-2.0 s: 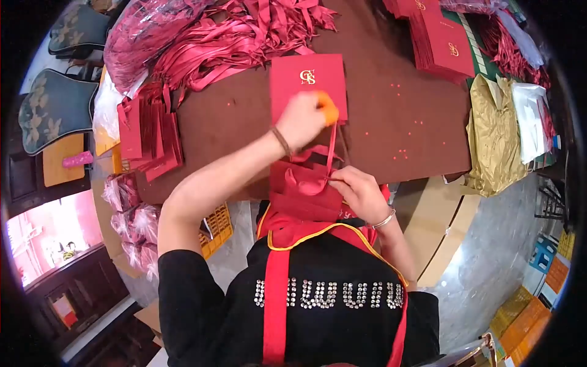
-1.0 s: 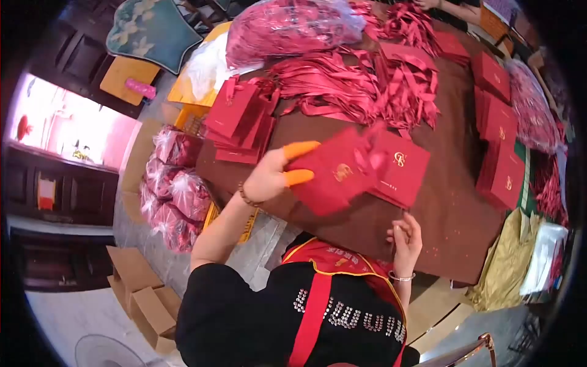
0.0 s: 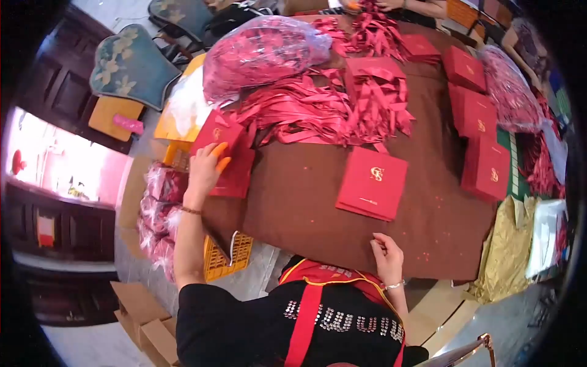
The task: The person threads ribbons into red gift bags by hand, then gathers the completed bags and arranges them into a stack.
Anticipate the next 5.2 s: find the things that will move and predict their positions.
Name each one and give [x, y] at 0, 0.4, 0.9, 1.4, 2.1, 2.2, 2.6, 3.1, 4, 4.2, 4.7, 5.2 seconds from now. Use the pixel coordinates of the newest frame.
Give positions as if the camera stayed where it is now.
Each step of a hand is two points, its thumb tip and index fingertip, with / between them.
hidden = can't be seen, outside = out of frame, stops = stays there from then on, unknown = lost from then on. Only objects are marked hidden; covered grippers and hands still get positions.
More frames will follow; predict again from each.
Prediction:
red gift bag with gold logo: [372, 183] [372, 183] [380, 220] [370, 228] [355, 244] [355, 245] [354, 246] [353, 249] [355, 259] stops
pink-red satin ribbon: hidden hidden hidden hidden [334, 171] [338, 180] [337, 184] [332, 193] [334, 202] stops
left hand: [225, 159]/[224, 144] [321, 178]/[319, 167] [354, 222]/[349, 210] [337, 151]/[343, 145] [359, 220]/[366, 215] [358, 225]/[363, 220] [347, 219]/[350, 215] [342, 226]/[345, 219] [349, 236]/[351, 232] [345, 231]/[347, 227] [345, 236]/[348, 231] [349, 237]/[352, 232]
right hand: [374, 244]/[376, 236] [398, 219]/[403, 207] [406, 231]/[425, 219] [380, 225]/[394, 203] [368, 241]/[377, 230] [367, 242]/[375, 233] [373, 236]/[375, 229] [372, 238]/[366, 229] [365, 241]/[357, 235] stops

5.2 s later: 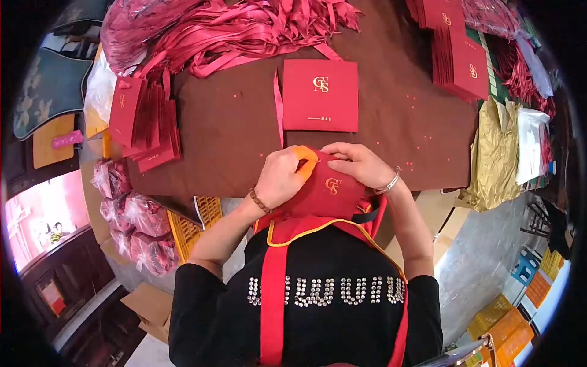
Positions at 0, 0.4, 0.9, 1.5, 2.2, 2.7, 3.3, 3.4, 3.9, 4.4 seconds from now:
red gift bag with gold logo: [327, 188] [326, 191] [323, 191] [311, 215] [314, 191] [317, 188] [328, 186] [323, 186] [324, 184] [329, 189]
pink-red satin ribbon: [280, 124] [280, 123] [280, 112] [277, 111] [289, 151] [274, 152] [272, 149] [266, 147] [274, 152] [329, 157]
left hand: [310, 164]/[312, 157] [311, 164]/[313, 159] [312, 161]/[311, 151] [308, 188]/[312, 182] [297, 125]/[301, 124] [265, 120]/[262, 107] [244, 125]/[244, 116] [232, 127]/[230, 118] [237, 121]/[229, 113] [323, 166]/[332, 151]
right hand: [331, 163]/[322, 153] [330, 167]/[322, 154] [331, 173]/[331, 156] [306, 192]/[305, 184] [308, 170]/[309, 158] [320, 173]/[331, 158] [347, 174]/[349, 165] [349, 175]/[348, 164] [355, 179]/[359, 165] [358, 182]/[365, 172]

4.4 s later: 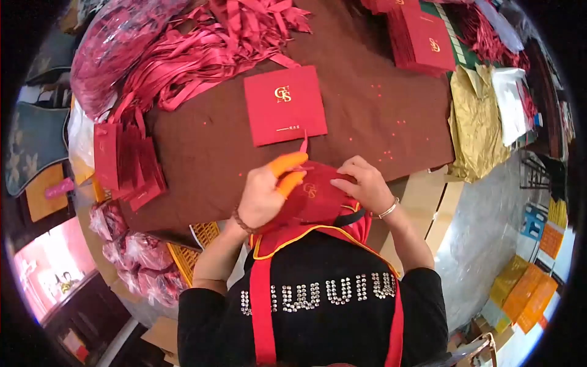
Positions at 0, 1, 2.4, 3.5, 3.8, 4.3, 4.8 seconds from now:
red gift bag with gold logo: [310, 195] [320, 190] [306, 205] [292, 211] [292, 209] [289, 188] [295, 157]
pink-red satin ribbon: [301, 165] [307, 149] [316, 192] [318, 187] [322, 170] [319, 163] [254, 114]
left hand: [297, 174]/[302, 158] [319, 190]/[314, 185] [324, 174]/[319, 172] [319, 165]/[314, 166] [322, 137]/[320, 139] [275, 111]/[282, 89] [265, 150]/[255, 125]
right hand: [337, 182]/[342, 171] [336, 188]/[336, 182] [328, 201]/[337, 189] [322, 206]/[324, 199] [318, 208]/[323, 196] [324, 197]/[327, 176] [355, 155]/[366, 144]

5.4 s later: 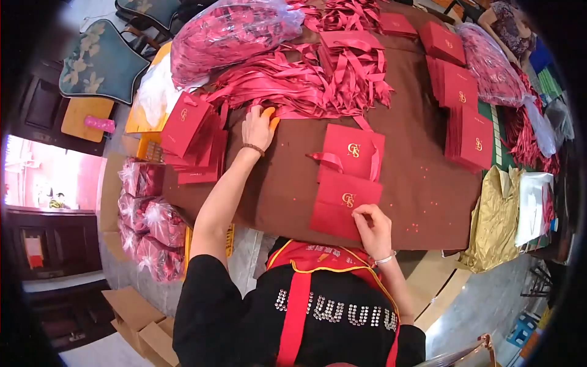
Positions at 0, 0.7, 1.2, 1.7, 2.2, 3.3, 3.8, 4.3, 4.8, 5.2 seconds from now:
red gift bag with gold logo: [345, 206] [340, 203] [339, 222] [340, 234] [343, 238] [348, 245] [336, 244] stops
pink-red satin ribbon: [330, 161] [328, 159] [333, 174] [332, 190] [335, 191] [339, 191] [386, 212] [388, 213] [384, 210] [382, 208]
pink-red satin ribbon: [286, 114] [245, 147] [266, 163] [276, 178] [281, 179] [305, 182] [315, 165] [315, 163] [317, 179] [311, 213]
left hand: [275, 118]/[272, 112] [276, 184]/[275, 169] [310, 194]/[311, 188] [321, 211]/[324, 205] [325, 218]/[329, 212] [335, 227]/[336, 222] [345, 225]/[341, 216] [340, 219]/[337, 219] [336, 225]/[336, 225] [345, 194]/[343, 191]
right hand: [357, 216]/[358, 212] [345, 190]/[349, 172] [346, 208]/[350, 194] [347, 213]/[350, 206] [350, 214]/[349, 208] [351, 221]/[348, 216] [351, 229]/[351, 223] [339, 228]/[347, 226] [336, 234]/[344, 231] [339, 226]/[346, 222]

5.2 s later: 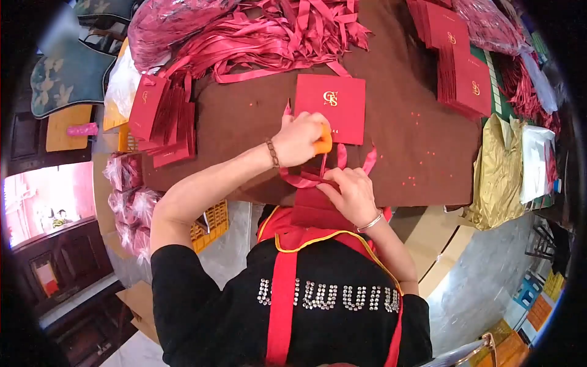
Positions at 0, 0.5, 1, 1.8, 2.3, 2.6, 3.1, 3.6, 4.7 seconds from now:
red gift bag with gold logo: [316, 204] [328, 195] [329, 199] [348, 203] [348, 207] [350, 209] [350, 212] [339, 221] [327, 215]
pink-red satin ribbon: [370, 161] [372, 151] [370, 163] [382, 173] [379, 170] [381, 172] [378, 178] [377, 181] [370, 179]
pink-red satin ribbon: [289, 174] [294, 156] [286, 156] [308, 171] [310, 164] [312, 162] [310, 167] [303, 172] [338, 187]
left hand: [324, 149]/[323, 145] [292, 105]/[274, 104] [278, 115]/[272, 116] [346, 200]/[353, 192] [345, 192]/[349, 184] [346, 192]/[352, 184] [344, 203]/[347, 199] [346, 204]/[349, 193] [345, 186]/[353, 173]
right hand: [322, 186]/[329, 181] [345, 183]/[353, 165] [354, 196]/[361, 180] [368, 200]/[369, 194] [365, 191]/[364, 189] [366, 195]/[365, 190] [363, 201]/[360, 193] [360, 209]/[363, 199] [346, 207]/[353, 198]

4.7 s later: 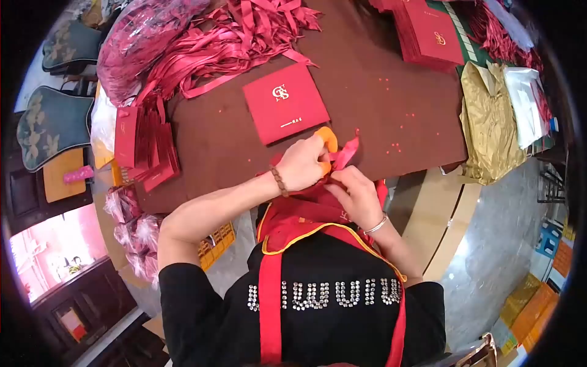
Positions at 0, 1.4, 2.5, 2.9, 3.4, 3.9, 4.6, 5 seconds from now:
red gift bag with gold logo: [312, 200] [308, 150] [128, 133] stops
red gift bag with gold logo: [285, 103] [285, 103] [285, 103] [285, 103] [316, 137] [314, 147] [310, 168] [309, 175]
pink-red satin ribbon: [347, 153] [346, 108] hidden hidden hidden hidden hidden hidden
pink-red satin ribbon: [316, 170] [329, 123] hidden hidden hidden hidden hidden hidden
pink-red satin ribbon: [216, 83] [216, 83] [216, 83] [216, 83] [216, 83] [222, 81] [228, 120] [203, 162]
left hand: [323, 167]/[328, 152] [268, 144]/[270, 113] [138, 141]/[125, 126] [199, 123]/[189, 107] [278, 125]/[271, 103] [213, 92]/[200, 77] [226, 136]/[214, 117] [240, 98]/[237, 95]
right hand: [329, 187]/[333, 177] [327, 168]/[351, 133] [323, 107]/[323, 100] [316, 105]/[322, 87] [332, 123]/[339, 97] [315, 139]/[316, 106] [303, 149]/[308, 129] [310, 154]/[315, 144]

